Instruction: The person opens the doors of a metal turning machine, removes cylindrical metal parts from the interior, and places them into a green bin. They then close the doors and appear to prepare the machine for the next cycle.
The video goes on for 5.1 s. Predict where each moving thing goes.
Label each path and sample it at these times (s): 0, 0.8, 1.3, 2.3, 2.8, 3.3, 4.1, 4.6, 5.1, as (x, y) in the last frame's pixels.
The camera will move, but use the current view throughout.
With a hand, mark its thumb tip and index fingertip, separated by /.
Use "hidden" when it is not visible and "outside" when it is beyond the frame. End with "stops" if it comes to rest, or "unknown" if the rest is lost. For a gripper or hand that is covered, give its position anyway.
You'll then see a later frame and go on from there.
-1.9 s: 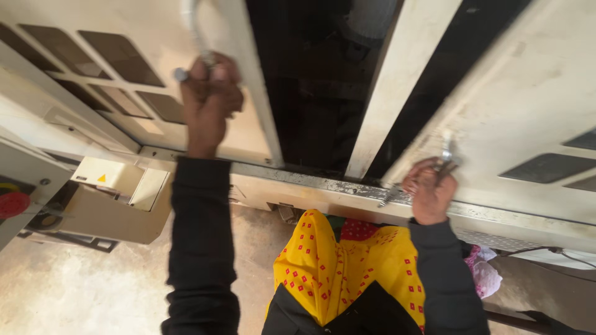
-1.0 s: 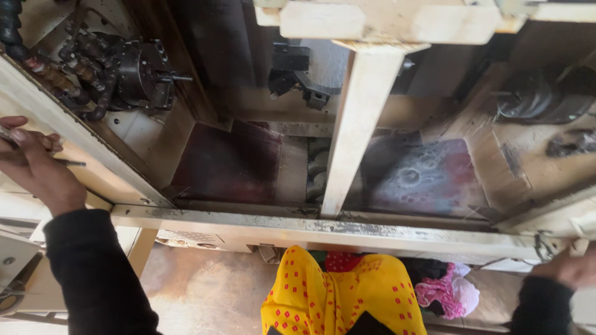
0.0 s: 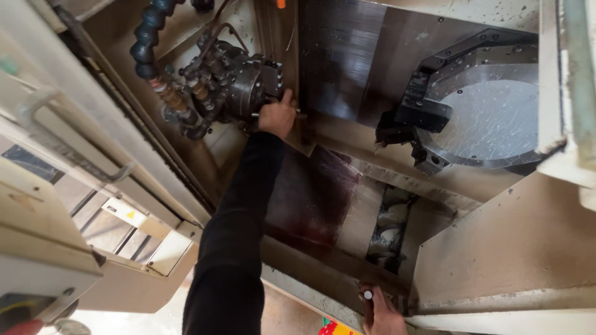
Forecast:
steel rod: (265, 114) (288, 274) (281, 262) (276, 268) (269, 271) (269, 284) outside outside outside
steel rod: (368, 300) (335, 189) (292, 119) (275, 123) (267, 127) (276, 135) hidden hidden hidden
steel rod: (284, 104) (276, 282) (257, 253) (255, 255) (249, 264) (259, 292) outside outside outside
left hand: (295, 100)/(294, 88) (285, 277)/(286, 254) (277, 263)/(278, 242) (273, 266)/(272, 248) (268, 268)/(266, 254) (267, 280)/(268, 263) outside outside outside
right hand: (361, 291)/(362, 278) (355, 178)/(372, 162) (325, 110)/(318, 100) (270, 131)/(309, 108) (275, 119)/(287, 105) (273, 225)/(281, 201) outside outside outside

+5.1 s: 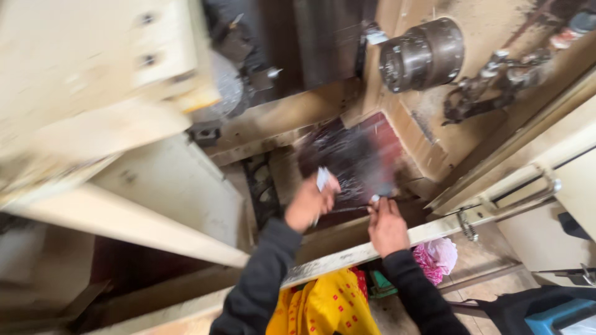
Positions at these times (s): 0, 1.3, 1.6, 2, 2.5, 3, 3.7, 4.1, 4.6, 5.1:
cream sliding door with chrome handle: (526, 172) (526, 172) (526, 172) (526, 172) (526, 172) hidden hidden hidden hidden (468, 195)
steel rod: (320, 181) (318, 248) (317, 248) (315, 250) (313, 253) (314, 252) (319, 249) (319, 247) (319, 249) (316, 254)
steel rod: (374, 201) hidden hidden hidden hidden (371, 75) stops
steel rod: (326, 177) (297, 240) (295, 240) (294, 241) (292, 244) (294, 246) (298, 238) (296, 235) (297, 243) (295, 258)
left hand: (333, 181)/(336, 187) (316, 254)/(313, 239) (314, 253)/(312, 239) (312, 256)/(310, 242) (310, 259)/(308, 242) (311, 258)/(308, 245) (316, 255)/(312, 240) (316, 252)/(312, 239) (316, 255)/(311, 242) (313, 262)/(309, 246)
right hand: (373, 211)/(380, 204) (369, 55)/(357, 31) (370, 64)/(344, 42) (386, 82)/(347, 64) (379, 84)/(356, 70) (325, 107)/(334, 93) (289, 78)/(297, 69) (274, 66)/(283, 61) (304, 89)/(311, 88) (498, 202)/(496, 205)

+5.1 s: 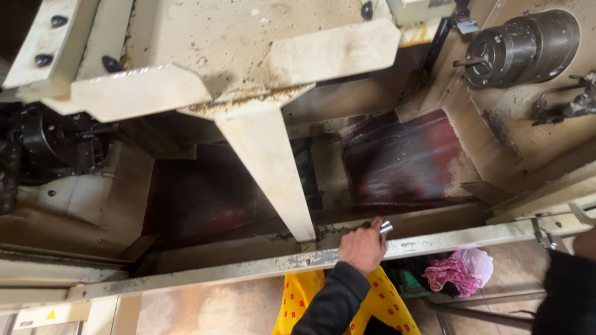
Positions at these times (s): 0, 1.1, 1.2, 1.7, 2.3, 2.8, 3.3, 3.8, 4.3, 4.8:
cream sliding door with white handle: (51, 268) (51, 268) (51, 268) (51, 268) outside outside (103, 215) (153, 206) (199, 246) (199, 246)
cream sliding door with chrome handle: (554, 195) (360, 202) (348, 208) (346, 205) (382, 181) (411, 172) (432, 176) (439, 180) (364, 170) (364, 170)
steel rod: (386, 230) outside outside outside outside outside (198, 301) (275, 292) outside (463, 323)
steel rod: (384, 224) hidden hidden hidden outside outside (213, 288) (289, 279) outside (477, 324)
left hand: (382, 237)/(378, 222) outside outside outside outside (13, 298)/(42, 291) (229, 300)/(237, 291) (307, 292)/(313, 278) (306, 310)/(316, 314) outside
right hand: (595, 204)/(589, 207) (363, 200)/(377, 185) (349, 204)/(361, 189) (345, 215)/(350, 202) (335, 228)/(350, 210) (314, 251)/(328, 242) (312, 249)/(320, 246) (297, 260)/(303, 242) outside/(329, 323) outside

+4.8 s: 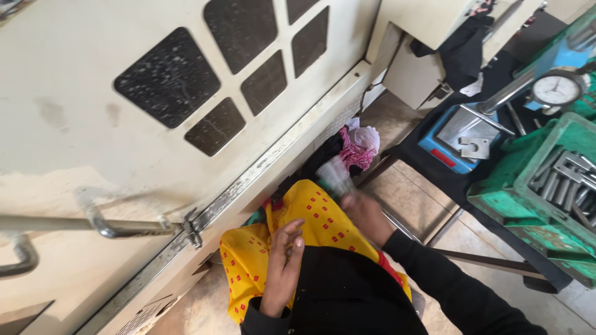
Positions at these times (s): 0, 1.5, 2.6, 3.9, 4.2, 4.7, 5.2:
steel rod: (332, 181) (293, 260) (301, 258) (292, 268) stops
steel rod: (341, 175) (296, 252) (367, 208) (492, 136) (493, 136) (495, 133) (499, 127)
flat metal snap gauge: (475, 147) (455, 179) (457, 188) stops
left hand: (300, 242)/(301, 225) (285, 245)/(294, 242) (298, 246)/(308, 237) (285, 253)/(295, 247) stops
right hand: (346, 199)/(345, 204) (444, 182)/(447, 178) (362, 223)/(359, 220) (464, 146)/(476, 143) (465, 146)/(476, 146) (464, 143)/(477, 143) (469, 137)/(481, 134)

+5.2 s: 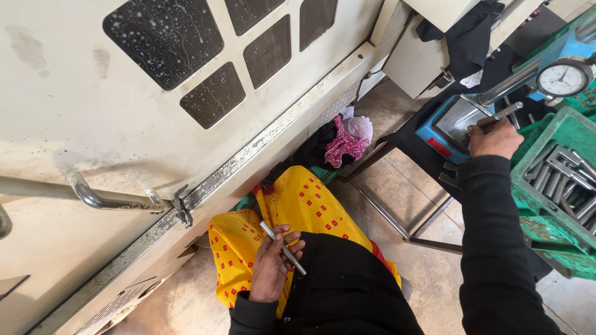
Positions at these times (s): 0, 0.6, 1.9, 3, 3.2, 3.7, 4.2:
steel rod: (283, 248) hidden (289, 243) (302, 250) (304, 246) (299, 249) (296, 248)
steel rod: (498, 115) (502, 111) (452, 134) (416, 164) (413, 167) (493, 124) (493, 127)
right hand: (468, 124)/(479, 122) (471, 120)/(483, 118) (450, 132)/(452, 131) (407, 160)/(401, 161) (405, 165)/(400, 167) (475, 133)/(481, 129) (462, 137)/(472, 137)

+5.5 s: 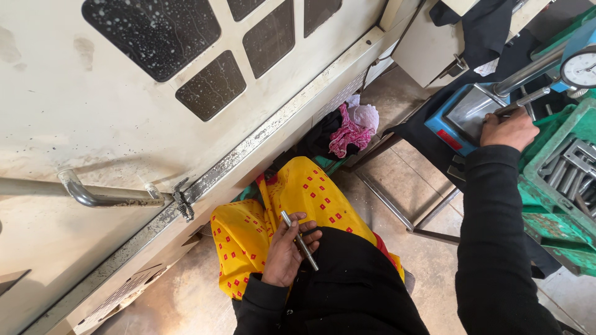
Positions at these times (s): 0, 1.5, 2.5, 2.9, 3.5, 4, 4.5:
steel rod: (299, 240) (303, 242) (291, 248) (298, 238) (293, 247) (288, 249) (284, 242)
steel rod: (523, 101) (454, 166) (316, 232) (310, 223) (313, 224) (303, 227) (295, 233)
flat metal snap gauge: (457, 168) (466, 172) (301, 237) (302, 238) (291, 252) (291, 249) (283, 254)
left hand: (292, 221)/(303, 216) (294, 221)/(306, 218) (283, 231)/(288, 226) (300, 241)/(296, 227) (275, 242)/(287, 235) (278, 240)/(287, 235) (264, 241)/(278, 238)
right hand: (488, 115)/(507, 111) (442, 175)/(462, 164) (309, 229)/(302, 231) (310, 231)/(303, 235) (311, 241)/(306, 241) (302, 245)/(303, 244) (294, 248)/(294, 244)

